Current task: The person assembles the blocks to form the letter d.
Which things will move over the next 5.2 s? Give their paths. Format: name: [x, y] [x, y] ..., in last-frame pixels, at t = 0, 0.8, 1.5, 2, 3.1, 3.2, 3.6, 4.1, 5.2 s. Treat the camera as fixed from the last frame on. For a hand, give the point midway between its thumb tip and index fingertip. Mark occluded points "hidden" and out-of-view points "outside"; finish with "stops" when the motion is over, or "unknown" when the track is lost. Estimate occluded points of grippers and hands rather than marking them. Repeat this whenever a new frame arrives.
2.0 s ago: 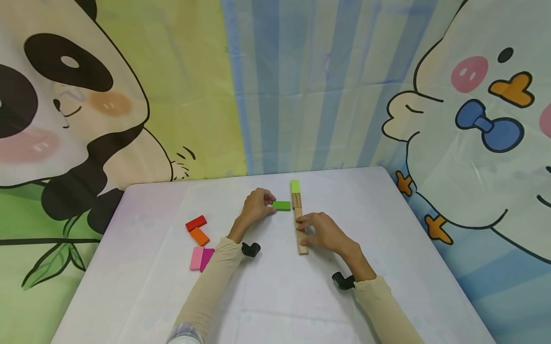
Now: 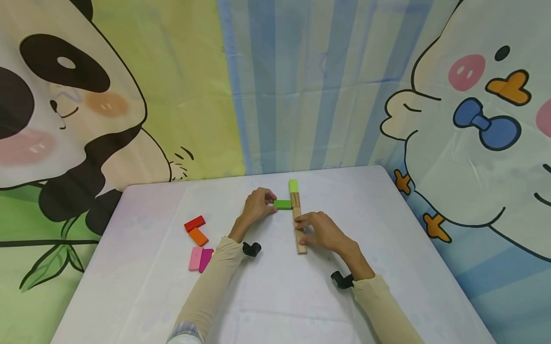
red rectangular block: [195, 223] [195, 223] [196, 222] [196, 221] [224, 212] [233, 213] [246, 227] [229, 242] [248, 217]
left hand: [274, 205] [268, 205] [208, 206] [184, 219] [221, 213] [228, 214] [244, 230] [227, 245] [245, 218]

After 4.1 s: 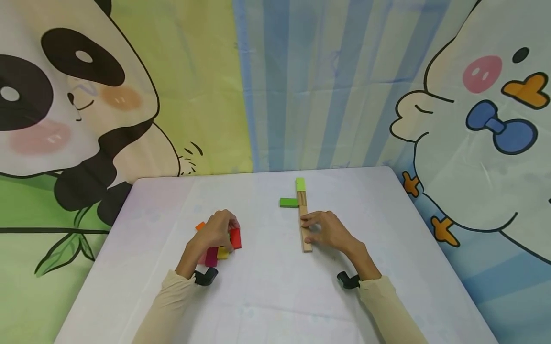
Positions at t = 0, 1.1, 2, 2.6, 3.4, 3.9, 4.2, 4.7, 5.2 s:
red rectangular block: [235, 238] [255, 214] [255, 214] [257, 213] [261, 210] [264, 210] [266, 209] stops
left hand: [233, 240] [252, 215] [253, 215] [255, 215] [260, 212] [262, 212] stops

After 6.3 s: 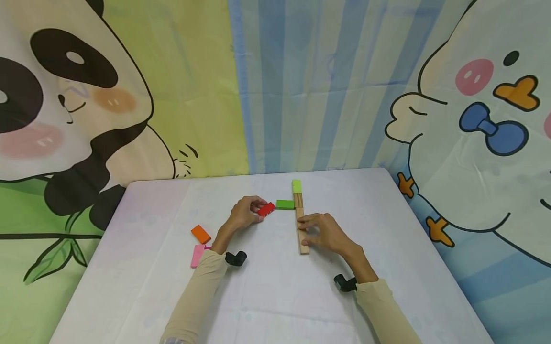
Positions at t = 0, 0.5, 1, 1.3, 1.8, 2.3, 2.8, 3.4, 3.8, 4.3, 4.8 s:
orange rectangular block: [201, 234] [201, 234] [201, 234] [201, 234] [201, 234] [201, 234] [201, 234] [201, 234] [200, 231] [217, 221] [233, 221]
left hand: [262, 212] [263, 211] [263, 212] [263, 212] [257, 211] [237, 212] [207, 227] [197, 234] [197, 232] [213, 222] [230, 221]

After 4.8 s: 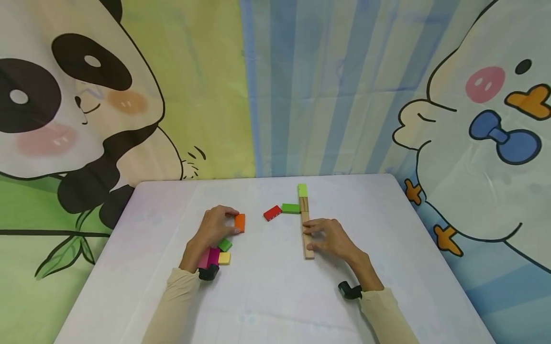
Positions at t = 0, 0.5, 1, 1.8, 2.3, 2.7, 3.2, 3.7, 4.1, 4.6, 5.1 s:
orange rectangular block: [239, 223] [246, 225] [251, 226] [257, 227] stops
left hand: [236, 223] [242, 225] [248, 226] [254, 228] [256, 228] [257, 227] [257, 227] [258, 227] [258, 227] [252, 225] [221, 229]

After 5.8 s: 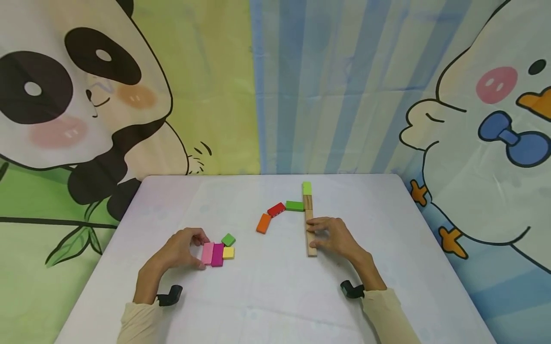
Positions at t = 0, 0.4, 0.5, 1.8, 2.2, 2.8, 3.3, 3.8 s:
light pink rectangular block: [208, 253] [205, 282] [210, 288] [263, 258] [260, 253] [259, 249] stops
left hand: [203, 259] [202, 286] [206, 292] [258, 263] [256, 256] [255, 252] stops

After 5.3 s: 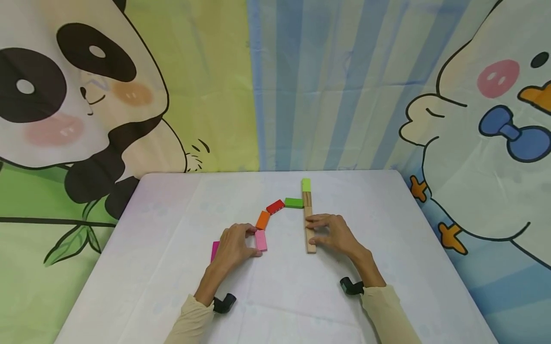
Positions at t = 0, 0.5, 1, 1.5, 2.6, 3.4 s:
magenta rectangular block: [214, 249] [214, 249] [214, 249] [216, 252] [249, 280] [274, 265]
left hand: [258, 242] [255, 241] [213, 243] [210, 253] [248, 285] [272, 272]

